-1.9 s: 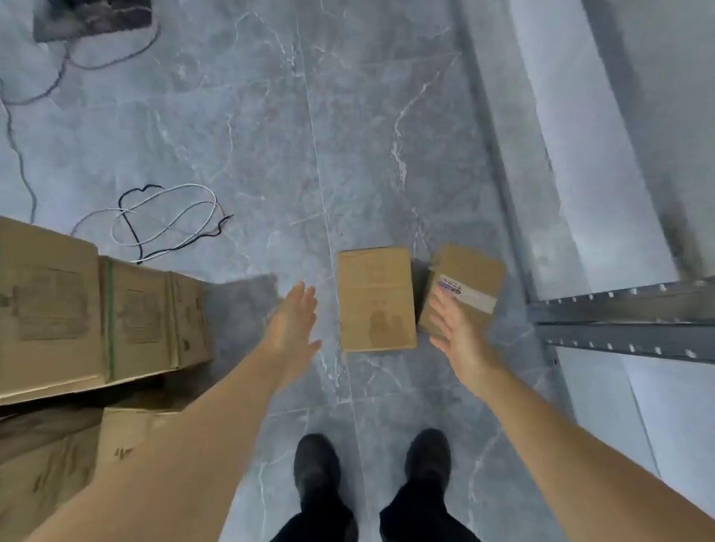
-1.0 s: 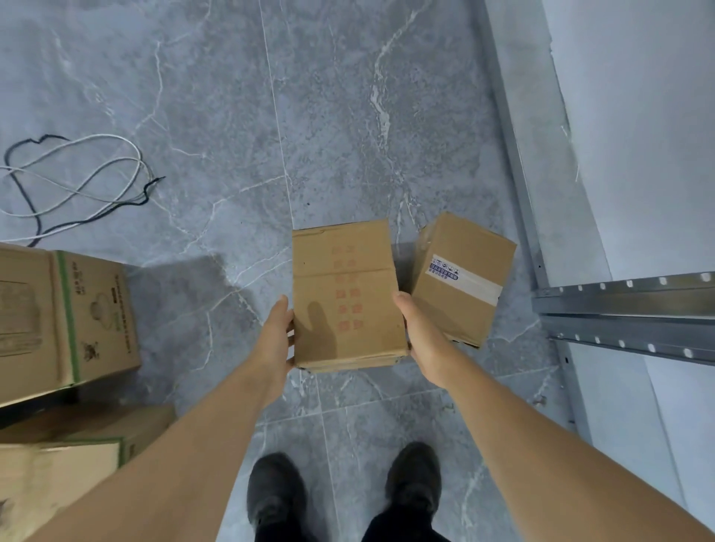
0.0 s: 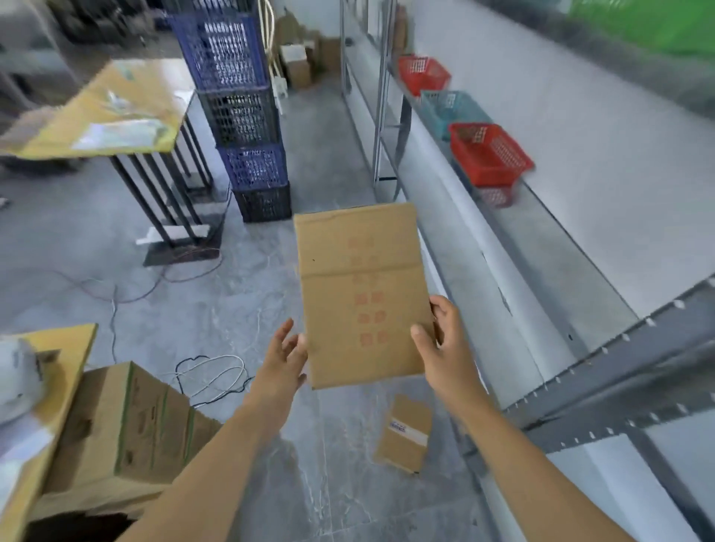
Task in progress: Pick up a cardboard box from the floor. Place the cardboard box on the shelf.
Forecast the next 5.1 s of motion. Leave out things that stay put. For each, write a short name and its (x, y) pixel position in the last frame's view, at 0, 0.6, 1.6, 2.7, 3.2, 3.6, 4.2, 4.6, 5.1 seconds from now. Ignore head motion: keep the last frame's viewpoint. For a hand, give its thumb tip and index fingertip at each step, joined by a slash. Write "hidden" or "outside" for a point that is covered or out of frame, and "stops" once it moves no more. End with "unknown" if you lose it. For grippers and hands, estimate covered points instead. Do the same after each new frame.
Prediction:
cardboard box with red print and 7786 label: (363, 295) (306, 272) (283, 305) (293, 257) (322, 319) (310, 290) (490, 266) (656, 259) hidden
left hand: (306, 334)/(300, 323) (279, 315)/(269, 268) (248, 387)/(217, 280) (201, 266)/(216, 258) (213, 290)/(212, 240) (184, 211)/(190, 188) (364, 260)/(371, 198) (481, 245)/(506, 207) (704, 466)/outside
right hand: (416, 325)/(426, 295) (352, 316)/(376, 255) (396, 330)/(381, 291) (424, 268)/(425, 217) (448, 266)/(507, 189) (417, 360)/(428, 302) (562, 321)/(562, 301) outside unknown

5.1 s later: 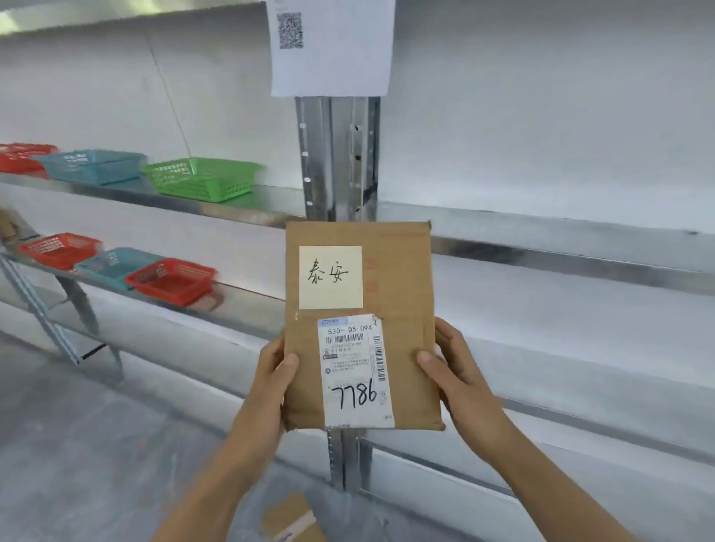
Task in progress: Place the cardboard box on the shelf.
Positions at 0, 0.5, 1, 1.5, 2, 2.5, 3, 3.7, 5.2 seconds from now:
cardboard box with red print and 7786 label: (361, 325) (702, 405) outside hidden hidden outside outside outside outside
left hand: (295, 354)/(301, 334) (580, 395)/(571, 368) outside unknown
right hand: (422, 352)/(419, 320) outside unknown

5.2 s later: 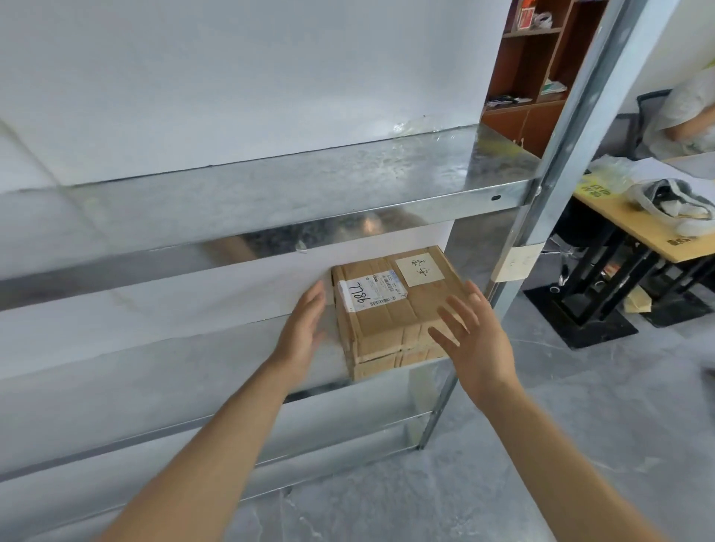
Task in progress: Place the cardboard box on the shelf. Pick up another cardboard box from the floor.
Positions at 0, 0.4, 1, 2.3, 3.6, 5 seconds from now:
left hand: (320, 295)/(321, 281) (132, 366)/(175, 343) unknown
right hand: (470, 296)/(464, 279) (332, 307)/(302, 304) outside outside outside outside

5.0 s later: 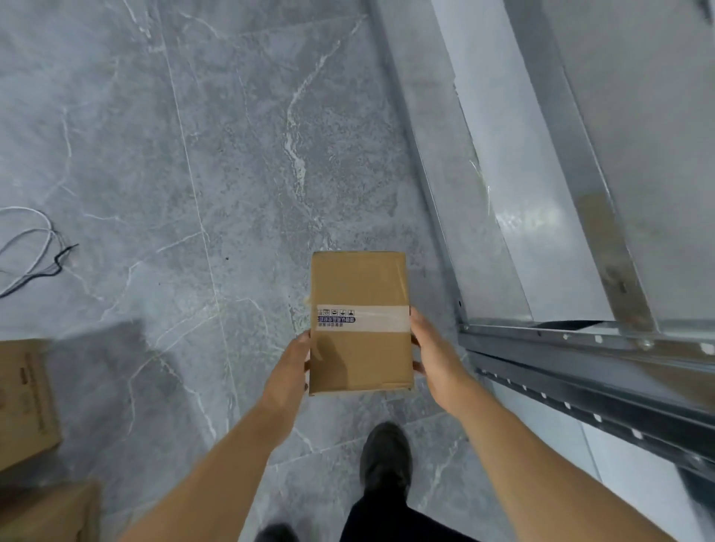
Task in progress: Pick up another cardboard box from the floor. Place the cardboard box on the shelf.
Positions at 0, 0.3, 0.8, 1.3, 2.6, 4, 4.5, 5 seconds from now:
smaller cardboard box with white tape strip: (360, 322) (323, 290) hidden hidden hidden hidden hidden hidden
left hand: (307, 334)/(327, 330) (183, 347)/(217, 318) unknown
right hand: (411, 312)/(395, 307) (395, 298)/(396, 253) unknown

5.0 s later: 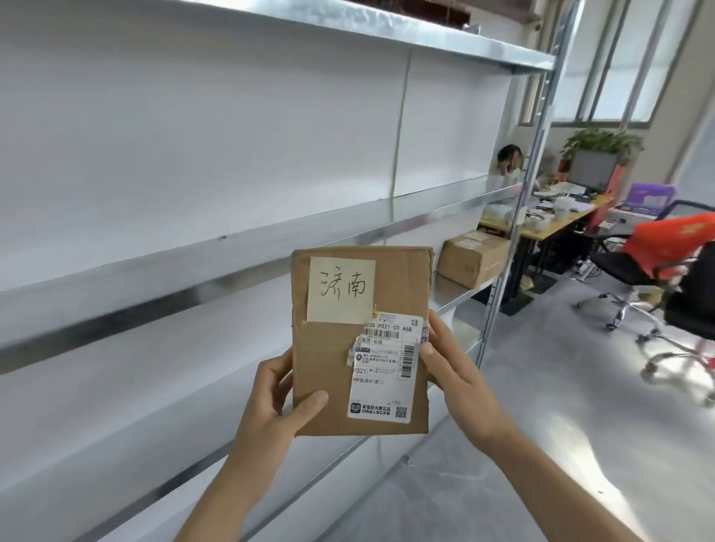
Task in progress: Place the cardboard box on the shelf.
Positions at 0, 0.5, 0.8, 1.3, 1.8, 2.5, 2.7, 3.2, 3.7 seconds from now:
smaller cardboard box with white tape strip: (361, 341) (563, 286) (610, 274) (594, 239) (567, 200) (553, 149) (534, 145) (505, 163) (515, 159)
left hand: (324, 401)/(303, 359) (545, 323)/(511, 292) (590, 307)/(558, 280) (579, 260)/(553, 246) (554, 217)/(538, 203) (525, 178)/(529, 147) (507, 148)/(508, 126) (474, 155)/(464, 144) (494, 155)/(482, 151)
right hand: (424, 345)/(417, 305) (617, 293)/(613, 259) (659, 280)/(656, 248) (630, 236)/(626, 221) (593, 198)/(595, 189) (579, 138)/(579, 126) (563, 136)/(557, 131) (531, 153)/(530, 144) (534, 156)/(529, 145)

